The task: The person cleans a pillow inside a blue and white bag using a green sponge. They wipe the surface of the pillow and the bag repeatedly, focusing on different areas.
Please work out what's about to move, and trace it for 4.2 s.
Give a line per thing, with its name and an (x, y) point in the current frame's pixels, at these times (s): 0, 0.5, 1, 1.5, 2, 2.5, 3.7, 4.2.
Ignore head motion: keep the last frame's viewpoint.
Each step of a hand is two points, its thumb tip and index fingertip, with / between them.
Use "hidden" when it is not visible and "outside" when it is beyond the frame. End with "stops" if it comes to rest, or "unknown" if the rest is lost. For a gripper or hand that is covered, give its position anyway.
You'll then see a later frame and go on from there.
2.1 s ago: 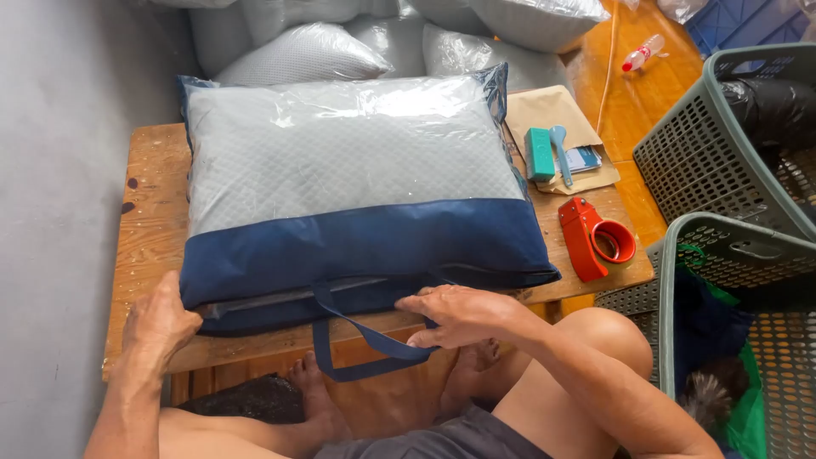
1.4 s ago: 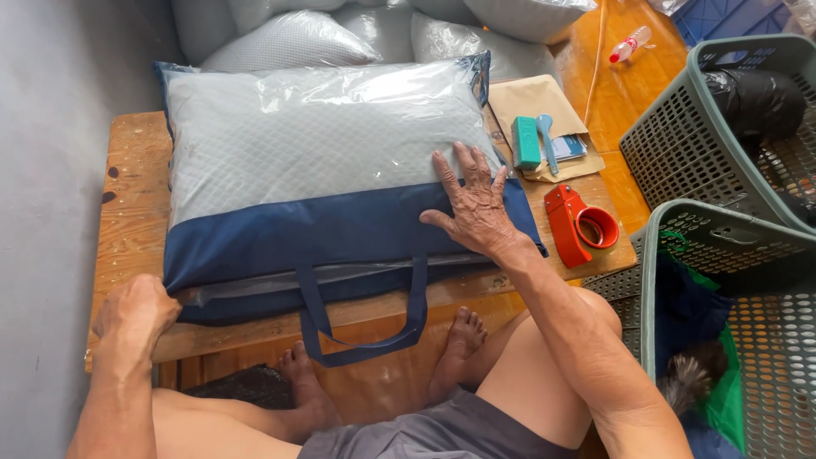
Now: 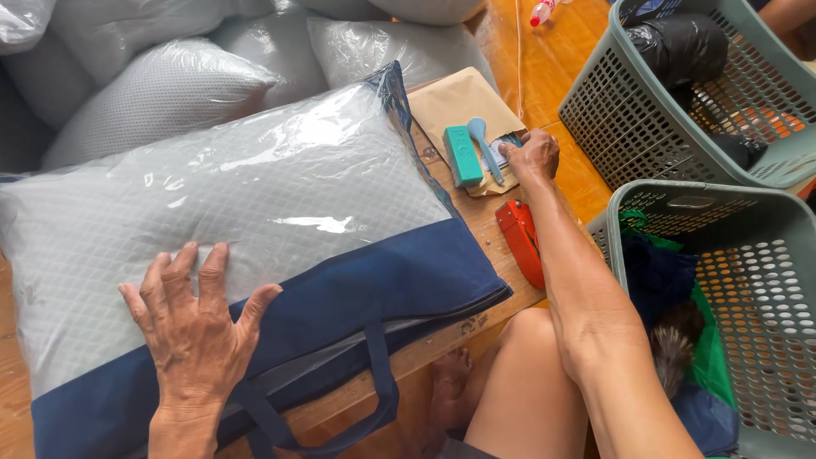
white and teal QOZY label card: (502, 149) (506, 147) (511, 146) (519, 161) (532, 167) (532, 168) (521, 162) (534, 151)
red tape dispenser: (522, 242) (522, 242) (522, 242) (522, 242) (522, 242) (522, 242) (539, 234) (540, 233)
left hand: (275, 291)/(220, 253) (276, 291)/(219, 251) (278, 291)/(219, 250) (277, 294)/(218, 251) (275, 299)/(216, 256) (279, 306)/(219, 256) (564, 287)/(544, 252) (562, 286)/(543, 251)
right hand: (500, 145)/(524, 142) (520, 144)/(524, 145) (516, 146)/(531, 141) (568, 169)/(559, 154) (591, 161)/(586, 163) (545, 191)/(571, 176) (530, 180)/(543, 164) (554, 160)/(565, 154)

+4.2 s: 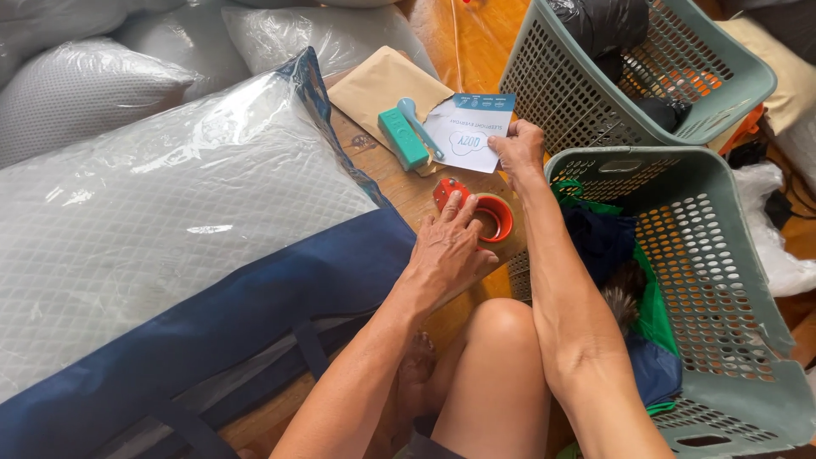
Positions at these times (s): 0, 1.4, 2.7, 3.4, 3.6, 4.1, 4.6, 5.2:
white and teal QOZY label card: (467, 131) (308, 202) (126, 256) (145, 257) (118, 253) (43, 260) (107, 272) (158, 266)
green sponge block: (403, 138) hidden (363, 136) (360, 139) (360, 139) (360, 139) (363, 130) (161, 107)
red tape dispenser: (474, 213) (476, 245) (476, 245) (461, 246) (463, 250) (466, 245) (473, 242) (473, 242)
left hand: (499, 264)/(479, 231) (240, 233)/(219, 207) (73, 306)/(47, 297) (103, 304)/(83, 318) (81, 297)/(39, 372) (3, 305)/outside (43, 313)/outside (116, 306)/(37, 304)
right hand: (487, 139)/(497, 131) (395, 191)/(386, 161) (382, 168)/(383, 136) (460, 231)/(480, 228) (479, 233)/(481, 229) (464, 229)/(481, 205) (355, 157)/(347, 132) (200, 153)/(154, 95)

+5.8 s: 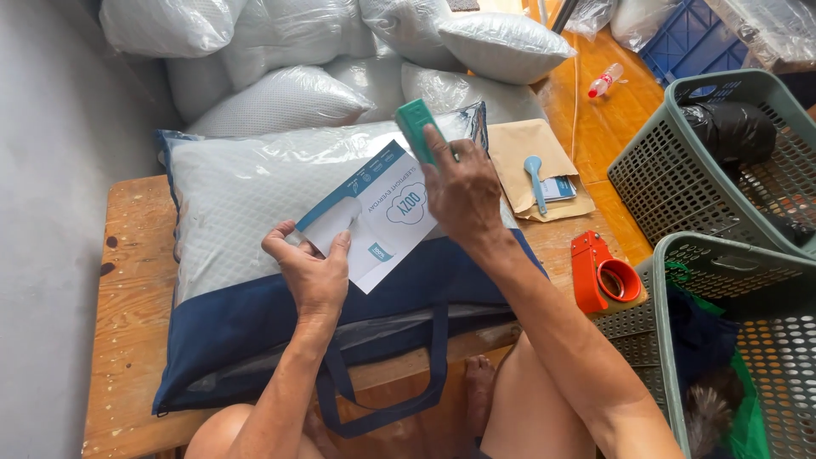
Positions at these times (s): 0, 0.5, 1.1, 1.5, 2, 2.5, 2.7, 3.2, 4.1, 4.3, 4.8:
white and teal QOZY label card: (370, 217) (376, 218) (379, 214) (357, 177) (355, 190) (375, 204) (370, 211) (375, 215) (373, 211) (374, 211) (404, 214)
green sponge block: (422, 133) (446, 161) (466, 162) (447, 177) (395, 214) (464, 150) (389, 178) (418, 136) (382, 240) (466, 182) (552, 127)
left hand: (347, 234)/(294, 222) (350, 235)/(299, 221) (348, 234)/(300, 221) (340, 219)/(302, 221) (325, 226)/(288, 223) (340, 220)/(324, 214) (362, 237)/(335, 233) (362, 242)/(339, 237) (361, 243)/(335, 232) (366, 242)/(340, 233) (379, 237)/(404, 226)
right hand: (431, 163)/(427, 124) (451, 188)/(454, 155) (470, 186)/(478, 151) (462, 198)/(445, 184) (409, 239)/(402, 213) (471, 168)/(473, 152) (400, 204)/(408, 168) (427, 155)/(420, 129) (393, 268)/(370, 231) (461, 207)/(458, 167) (546, 155)/(575, 115)

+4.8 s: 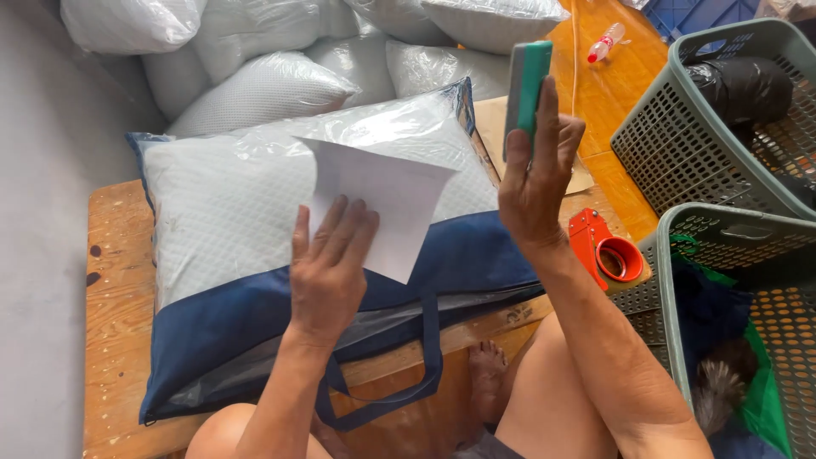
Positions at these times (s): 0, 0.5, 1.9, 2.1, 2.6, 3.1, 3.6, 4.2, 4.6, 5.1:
white and teal QOZY label card: (374, 207) (382, 213) (384, 205) (383, 201) (357, 193) (379, 232) (369, 220) (365, 223) (351, 217) (356, 212)
green sponge block: (527, 99) (350, 165) (441, 163) (482, 148) (407, 202) (421, 202) (416, 122) (407, 122) (367, 165) (351, 233)
left hand: (348, 233)/(374, 219) (361, 255)/(378, 233) (366, 258)/(376, 237) (374, 255)/(377, 233) (410, 254)/(376, 221) (332, 212)/(258, 171) (329, 217)/(326, 224) (330, 227)/(319, 228) (321, 223)/(312, 219) (321, 222)/(311, 214)
right hand: (522, 132)/(550, 84) (371, 178)/(342, 155) (446, 188)/(442, 147) (479, 161)/(506, 146) (402, 229)/(409, 209) (439, 217)/(423, 186) (420, 154)/(433, 112) (411, 146)/(411, 103) (374, 191)/(362, 156) (364, 261)/(335, 226)

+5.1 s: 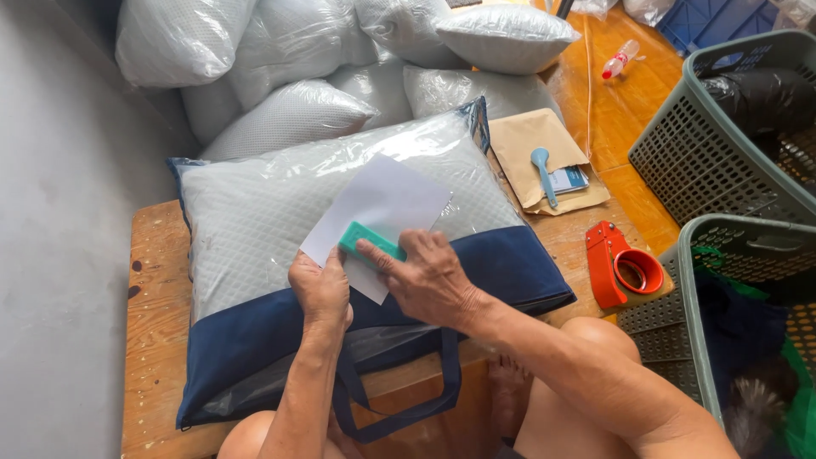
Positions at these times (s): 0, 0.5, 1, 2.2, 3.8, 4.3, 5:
white and teal QOZY label card: (376, 227) (372, 226) (393, 204) (532, 264) (357, 225) (357, 209) (353, 204)
green sponge block: (371, 246) (506, 144) (527, 164) (531, 183) stops
left hand: (344, 236)/(334, 229) (342, 238)/(329, 231) (355, 237)/(353, 233) (449, 306)/(437, 301) unknown
right hand: (384, 273)/(357, 240) (504, 169)/(518, 135) (508, 156)/(525, 153) (549, 301)/(542, 300) outside/(491, 435) (489, 433)/(485, 406) (509, 365)/(506, 361)

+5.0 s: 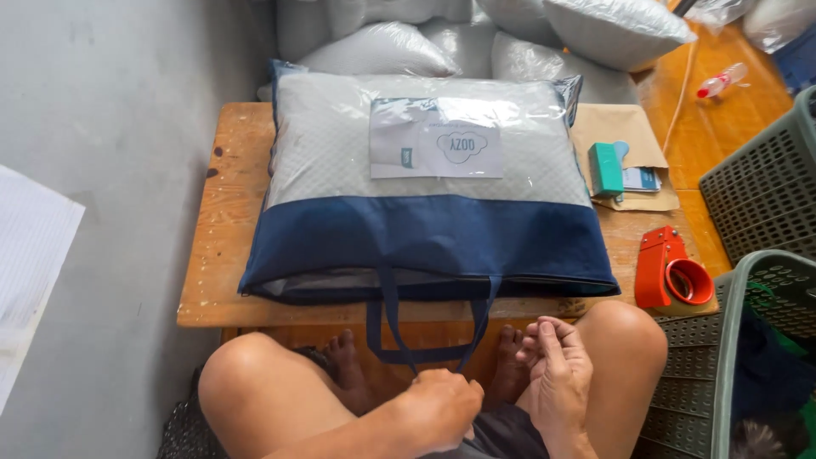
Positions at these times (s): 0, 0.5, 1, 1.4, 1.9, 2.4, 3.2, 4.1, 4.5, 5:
pillow in blue and clear zip bag: (425, 185) (434, 187) (439, 186) (438, 186) (437, 185) (441, 188) (441, 186) (430, 186) stops
left hand: (461, 421)/(460, 397) (256, 285)/(226, 263) (249, 276)/(248, 267) (249, 277)/(247, 269) (251, 277)/(249, 267) (249, 278)/(246, 263) (240, 276)/(235, 267) (222, 271)/(211, 269) (351, 269)/(345, 281) (366, 252)/(360, 269)
right hand: (543, 322)/(541, 319) (358, 307)/(348, 298) (279, 300)/(282, 292) (253, 298)/(265, 293) (259, 288)/(268, 294) (261, 284)/(272, 294) (293, 287)/(301, 294) (392, 286)/(393, 299) (399, 285)/(400, 277) (387, 284)/(394, 276)

